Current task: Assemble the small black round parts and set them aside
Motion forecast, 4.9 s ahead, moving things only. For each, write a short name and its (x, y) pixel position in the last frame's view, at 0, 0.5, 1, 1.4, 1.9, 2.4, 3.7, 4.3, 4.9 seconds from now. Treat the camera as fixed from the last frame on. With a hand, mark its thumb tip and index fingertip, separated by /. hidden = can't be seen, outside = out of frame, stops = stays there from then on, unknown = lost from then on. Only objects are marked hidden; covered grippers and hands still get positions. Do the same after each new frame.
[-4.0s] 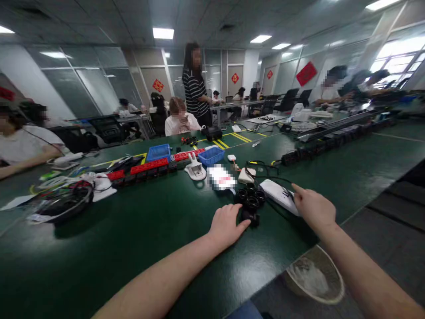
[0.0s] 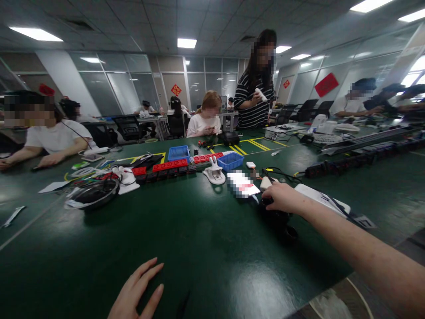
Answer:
small black round part: (268, 202) (236, 232) (149, 230) (152, 225) (165, 225) (174, 212) stops
left hand: (155, 286)/(161, 267) (159, 297)/(166, 270) (147, 238)/(148, 217) (148, 237)/(156, 216) (160, 233)/(169, 217) (177, 218)/(173, 207) (179, 214)/(170, 207) (174, 219)/(177, 206) (177, 215)/(172, 206)
right hand: (268, 207)/(263, 199) (236, 238)/(231, 226) (153, 237)/(151, 217) (161, 240)/(157, 214) (167, 235)/(165, 222) (174, 222)/(180, 213) (176, 218)/(182, 211) (179, 223)/(173, 217) (175, 221)/(179, 210)

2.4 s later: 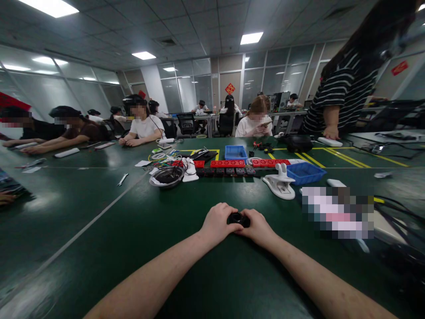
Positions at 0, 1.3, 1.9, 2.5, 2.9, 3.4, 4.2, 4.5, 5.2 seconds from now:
left hand: (244, 229)/(238, 213) (244, 224)/(234, 213) (241, 230)/(243, 215) (243, 225)/(236, 212) (241, 231)/(243, 212) (243, 225)/(238, 210) (243, 222)/(243, 208) (245, 219)/(239, 207) (242, 223)/(243, 208)
right hand: (236, 230)/(241, 221) (237, 226)/(244, 220) (244, 235)/(236, 225) (236, 229)/(241, 218) (243, 235)/(236, 222) (237, 228)/(243, 221) (244, 227)/(241, 218) (237, 223)/(244, 218) (246, 229)/(239, 216)

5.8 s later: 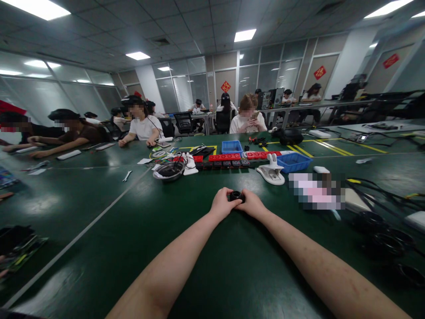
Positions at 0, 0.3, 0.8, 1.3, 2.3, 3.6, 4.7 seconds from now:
right hand: (235, 206)/(241, 199) (235, 208)/(235, 193) (240, 208)/(236, 201) (235, 203)/(240, 197) (235, 207)/(241, 201) (239, 207)/(242, 200) (242, 208)/(238, 202)

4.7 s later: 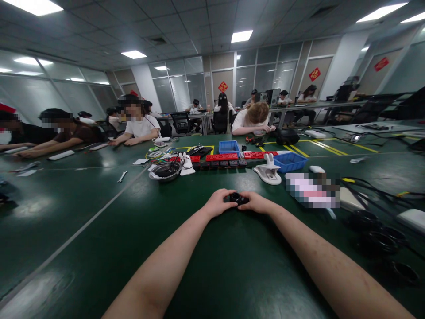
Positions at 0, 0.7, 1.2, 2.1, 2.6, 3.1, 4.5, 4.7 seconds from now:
right hand: (239, 208)/(235, 202) (233, 205)/(236, 195) (239, 208)/(233, 200) (235, 205)/(235, 193) (239, 208)/(234, 201) (236, 203)/(240, 198) (236, 203)/(241, 199) (234, 206)/(238, 196)

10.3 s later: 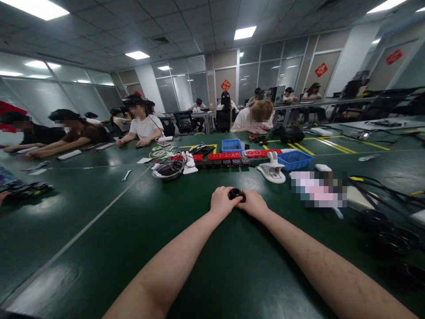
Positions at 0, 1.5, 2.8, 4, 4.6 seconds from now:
right hand: (235, 203)/(242, 199) (237, 203)/(241, 198) (236, 204)/(241, 198) (241, 210)/(242, 202) (236, 205)/(238, 193)

